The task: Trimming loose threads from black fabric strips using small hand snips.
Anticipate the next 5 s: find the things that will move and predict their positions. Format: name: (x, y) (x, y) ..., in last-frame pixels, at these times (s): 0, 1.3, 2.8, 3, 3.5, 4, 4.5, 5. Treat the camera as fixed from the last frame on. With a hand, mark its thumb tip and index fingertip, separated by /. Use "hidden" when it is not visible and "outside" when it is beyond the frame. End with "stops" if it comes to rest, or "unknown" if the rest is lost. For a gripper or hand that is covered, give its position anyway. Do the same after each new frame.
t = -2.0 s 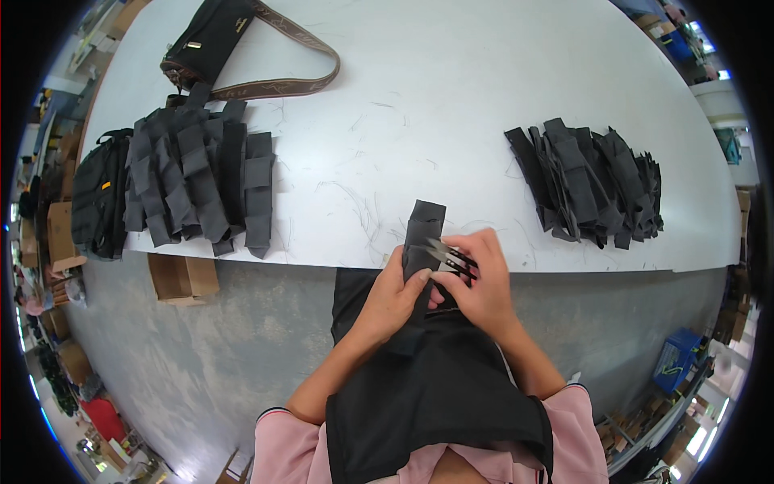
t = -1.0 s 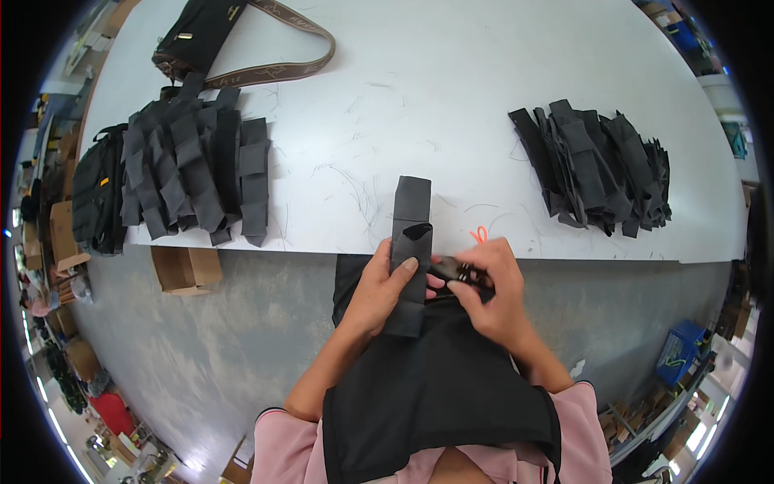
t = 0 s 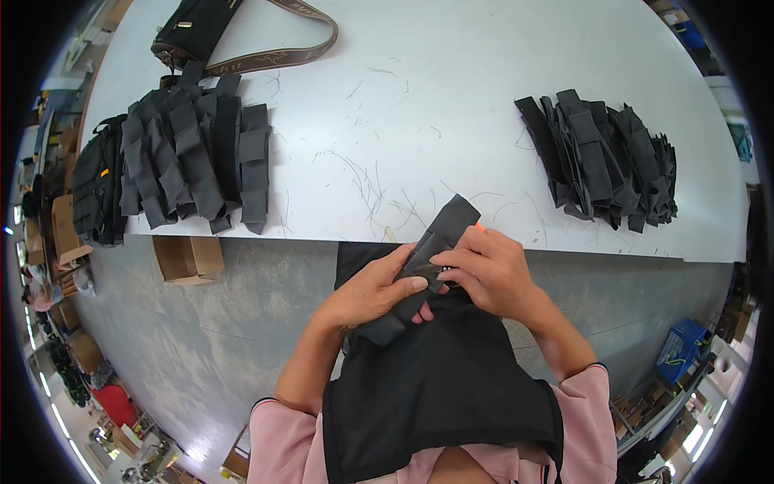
dark grey fabric strip with loops: (421, 266) (412, 239) (416, 250) (422, 250) (425, 250) (428, 253) (383, 206) (378, 201)
small thread snips with orange cord: (446, 269) (445, 267) (465, 244) (457, 243) (455, 246) (455, 246) (456, 254) (436, 280)
left hand: (426, 281)/(439, 261) (407, 243)/(420, 223) (417, 263)/(419, 227) (420, 267)/(419, 223) (423, 267)/(417, 224) (426, 270)/(419, 226) (379, 196)/(389, 182) (367, 180)/(379, 173)
right hand: (449, 274)/(444, 259) (443, 273)/(447, 256) (464, 244)/(468, 229) (456, 246)/(460, 228) (449, 249)/(447, 227) (450, 248)/(449, 228) (454, 257)/(458, 239) (432, 286)/(436, 269)

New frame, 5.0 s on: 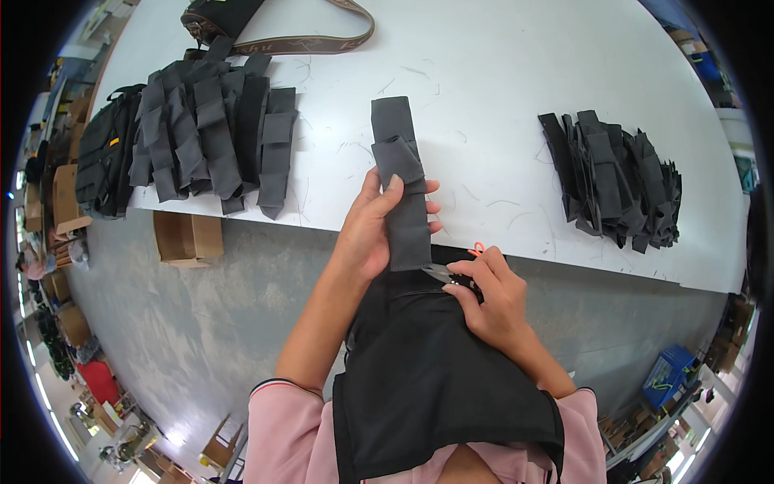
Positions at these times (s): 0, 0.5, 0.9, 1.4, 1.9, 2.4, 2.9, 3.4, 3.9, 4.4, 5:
dark grey fabric strip with loops: (405, 196) (409, 199) (410, 196) (403, 196) (405, 198) (413, 195) (413, 203) (423, 208) (424, 211) (425, 213) (440, 240)
small thread snips with orange cord: (455, 280) (432, 277) (439, 279) (464, 274) (475, 278) (451, 287) (472, 258) (463, 265) (461, 273) (447, 270) (509, 206)
left hand: (398, 174)/(407, 168) (404, 172)/(409, 166) (399, 169)/(412, 166) (379, 170)/(408, 167) (381, 175)/(408, 172) (404, 170)/(408, 159) (405, 176)/(412, 165) (417, 183)/(425, 170) (421, 188)/(424, 170) (417, 188)/(431, 180) (435, 269)/(422, 224)
right hand: (450, 285)/(456, 269) (435, 283)/(438, 269) (439, 286)/(445, 271) (450, 281)/(463, 262) (464, 280)/(473, 265) (442, 282)/(437, 271) (467, 268)/(475, 246) (466, 273)/(466, 254) (463, 284)/(468, 265) (450, 277)/(451, 260) (473, 203)/(477, 207)

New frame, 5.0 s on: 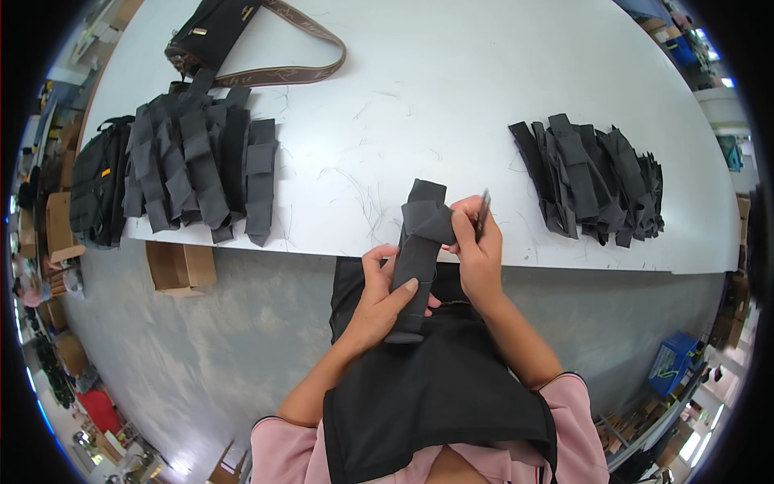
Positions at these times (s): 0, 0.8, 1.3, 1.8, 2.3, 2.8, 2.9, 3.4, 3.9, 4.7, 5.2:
dark grey fabric strip with loops: (418, 257) (405, 268) (408, 270) (406, 275) (396, 256) (409, 257) (403, 257) (411, 246) (407, 246) (397, 254) (402, 256)
small thread snips with orange cord: (481, 218) (455, 277) (457, 276) (439, 271) (447, 337) (453, 257) (444, 247) (452, 260) (450, 249) (456, 275) (445, 283)
left hand: (416, 284)/(402, 242) (421, 289)/(412, 252) (426, 295)/(417, 256) (428, 302)/(415, 265) (386, 201)/(401, 207) (418, 269)/(403, 234) (417, 267)/(409, 246) (411, 250)/(410, 247) (419, 254)/(411, 257) (395, 237)/(406, 238) (396, 236)/(408, 238)
right hand: (447, 218)/(451, 222) (449, 284)/(455, 262) (454, 279)/(458, 262) (435, 280)/(443, 262) (438, 315)/(431, 298) (433, 260)/(432, 262) (426, 260)/(424, 261) (448, 267)/(455, 248) (448, 255)/(450, 240) (444, 276)/(454, 256) (435, 288)/(443, 268)

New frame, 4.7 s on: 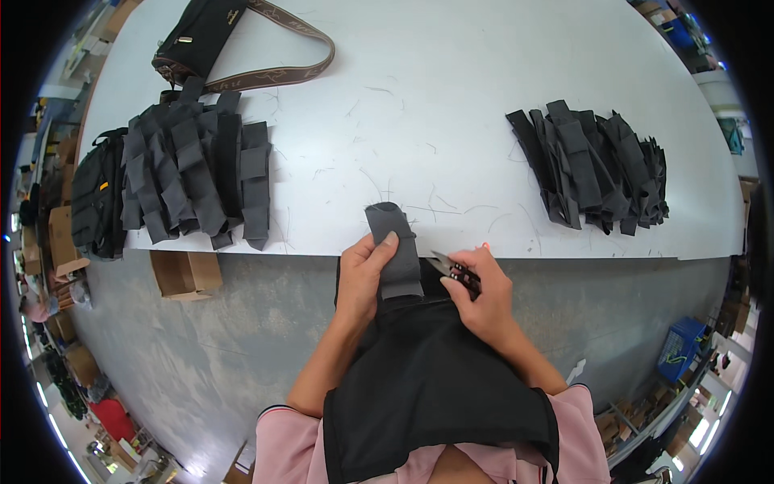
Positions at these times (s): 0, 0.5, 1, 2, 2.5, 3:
dark grey fabric strip with loops: (397, 252) (401, 254) (403, 255) (410, 267) (412, 270) (419, 279)
small thread snips with orange cord: (457, 271) (446, 280) (446, 282) (441, 292) (442, 287) (462, 295)
left hand: (395, 234)/(406, 235) (395, 234)/(407, 235) (395, 235)/(407, 235) (403, 242)/(413, 242) (410, 248)/(419, 246) (419, 256)/(428, 256)
right hand: (446, 273)/(455, 252) (437, 286)/(444, 265) (442, 286)/(449, 265) (445, 294)/(438, 280) (454, 296)/(453, 288) (451, 315)/(455, 291)

